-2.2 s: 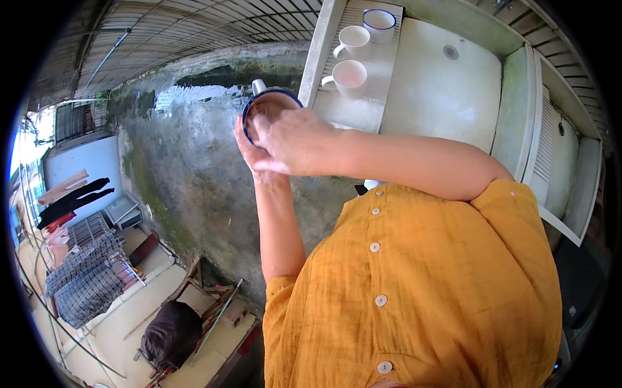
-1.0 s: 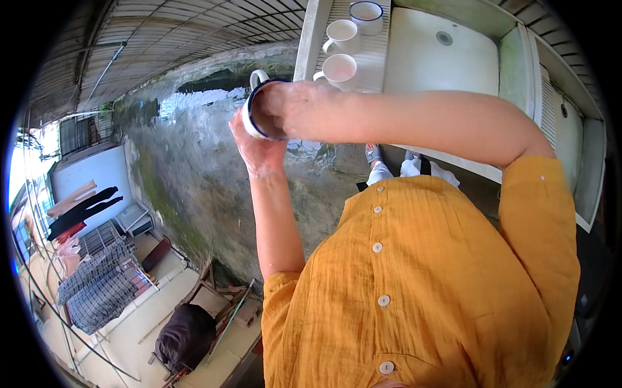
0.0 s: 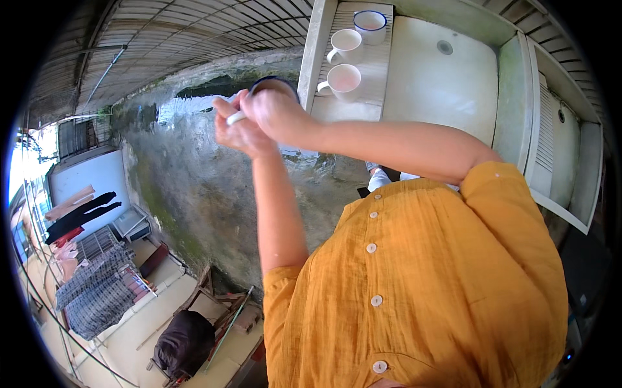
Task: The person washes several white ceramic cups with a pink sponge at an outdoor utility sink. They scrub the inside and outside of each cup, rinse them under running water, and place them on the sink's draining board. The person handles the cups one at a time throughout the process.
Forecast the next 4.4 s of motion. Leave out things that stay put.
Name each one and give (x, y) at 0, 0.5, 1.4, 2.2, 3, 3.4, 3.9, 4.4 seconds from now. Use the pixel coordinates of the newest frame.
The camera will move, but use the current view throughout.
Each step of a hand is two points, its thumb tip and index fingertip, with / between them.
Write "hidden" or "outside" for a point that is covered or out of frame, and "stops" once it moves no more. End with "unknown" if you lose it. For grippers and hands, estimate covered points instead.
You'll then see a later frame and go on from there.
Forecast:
white enamel mug with blue rim: (272, 95) (269, 129) (279, 116) (273, 126) (289, 121) stops
pink sponge cloth: (272, 117) (258, 127) (268, 127) (292, 68) (283, 123) (285, 125) stops
left hand: (221, 98)/(242, 96) (239, 83)/(253, 95) (233, 86)/(248, 96) (227, 104)/(267, 92) (255, 88)/(289, 95) (256, 89)/(285, 100) (258, 94)/(276, 105) (260, 97)/(278, 101)
right hand: (243, 121)/(256, 125) (278, 123)/(279, 116) (265, 143)/(270, 140) (306, 71)/(291, 58) (303, 165)/(294, 140) (310, 164)/(310, 148) (310, 156)/(308, 147) (315, 153)/(313, 149)

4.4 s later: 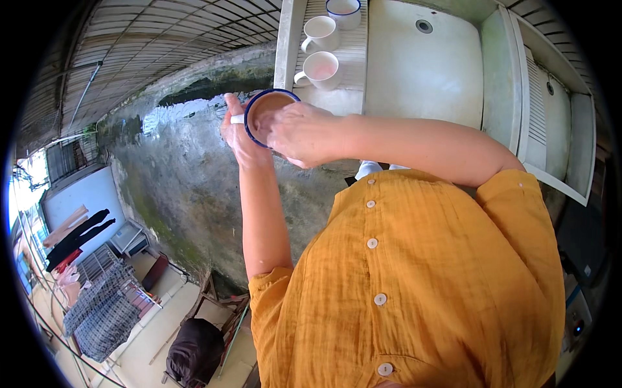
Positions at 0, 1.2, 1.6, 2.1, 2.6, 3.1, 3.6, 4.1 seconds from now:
white enamel mug with blue rim: (271, 116) (276, 91) (265, 97) (263, 87) (273, 98) (266, 102) (272, 133) (248, 105)
pink sponge cloth: (265, 122) (276, 91) (269, 116) (263, 91) (255, 56) (239, 87) (250, 115) (270, 109)
left hand: (235, 93)/(254, 95) (236, 89)/(258, 86) (229, 82)/(246, 84) (227, 64)/(237, 73) (231, 73)/(245, 71) (208, 78)/(228, 78) (239, 79)/(247, 78) (213, 76)/(229, 87)
right hand: (296, 144)/(294, 140) (260, 110)/(267, 111) (268, 123)/(276, 121) (265, 122)/(276, 110) (265, 75)/(254, 63) (254, 81)/(246, 78) (267, 112)/(254, 108) (270, 113)/(264, 99)

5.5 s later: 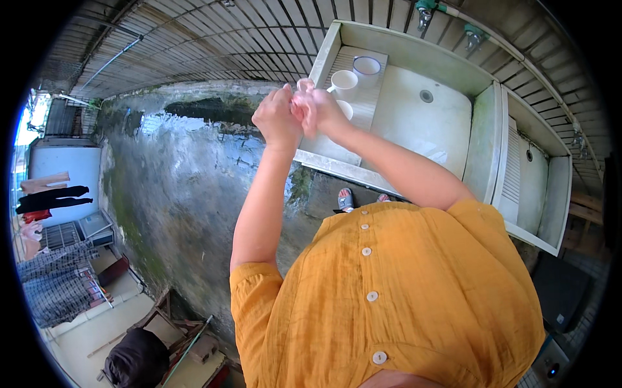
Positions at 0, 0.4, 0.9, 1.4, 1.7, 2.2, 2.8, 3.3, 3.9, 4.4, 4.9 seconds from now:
white enamel mug with blue rim: (303, 120) (302, 123) (318, 118) (321, 126) (315, 128) (315, 129) (316, 134) (310, 137) (314, 137) (321, 143) (313, 144)
pink sponge cloth: (303, 107) (302, 112) (330, 95) (324, 108) (312, 112) (315, 115) (312, 113) (304, 123) (313, 117) (309, 121) (289, 137)
left hand: (293, 97)/(287, 91) (293, 94)/(287, 102) (312, 104)/(305, 96) (309, 103)/(306, 113) (298, 100)/(302, 114) (300, 103)/(300, 117) (294, 107)/(301, 122) (285, 106)/(294, 120) (300, 116)/(299, 119) (299, 125)/(297, 133) (287, 116)/(292, 128)
right hand: (293, 100)/(298, 110) (298, 98)/(296, 116) (326, 79)/(323, 87) (314, 104)/(316, 110) (303, 109)/(310, 115) (311, 100)/(311, 108) (307, 105)/(309, 113) (302, 112)/(303, 114) (302, 112)/(302, 120) (298, 119)/(299, 110) (297, 131)/(296, 123)

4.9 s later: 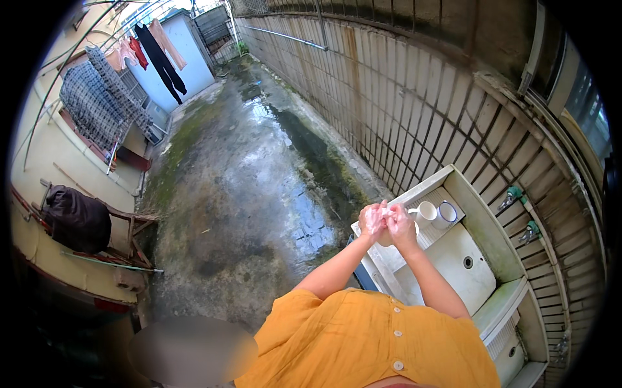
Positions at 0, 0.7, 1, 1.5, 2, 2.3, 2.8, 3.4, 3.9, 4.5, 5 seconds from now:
white enamel mug with blue rim: (388, 234) (399, 211) (398, 213) (388, 207) (387, 203) (382, 209) (402, 217) (393, 224) (388, 217) (386, 210) (397, 217)
pink sponge cloth: (384, 216) (406, 185) (403, 188) (388, 236) (374, 231) (417, 228) (413, 205) (389, 223) (381, 215) (394, 209) (390, 216)
left hand: (390, 203)/(384, 213) (401, 198)/(393, 199) (393, 196)/(388, 195) (385, 179)/(384, 191) (379, 171)/(381, 184) (384, 178)/(387, 188) (388, 183)/(394, 198) (389, 189)/(398, 210) (383, 182)/(391, 199) (383, 180)/(389, 193) (394, 184)/(397, 197)
right hand: (392, 217)/(395, 212) (404, 188)/(403, 194) (394, 199)/(394, 201) (394, 224)/(394, 221) (384, 223)/(385, 221) (417, 216)/(412, 207) (419, 194)/(428, 184) (381, 245)/(383, 231) (381, 233)/(379, 223) (383, 236)/(395, 215) (389, 237)/(390, 230)

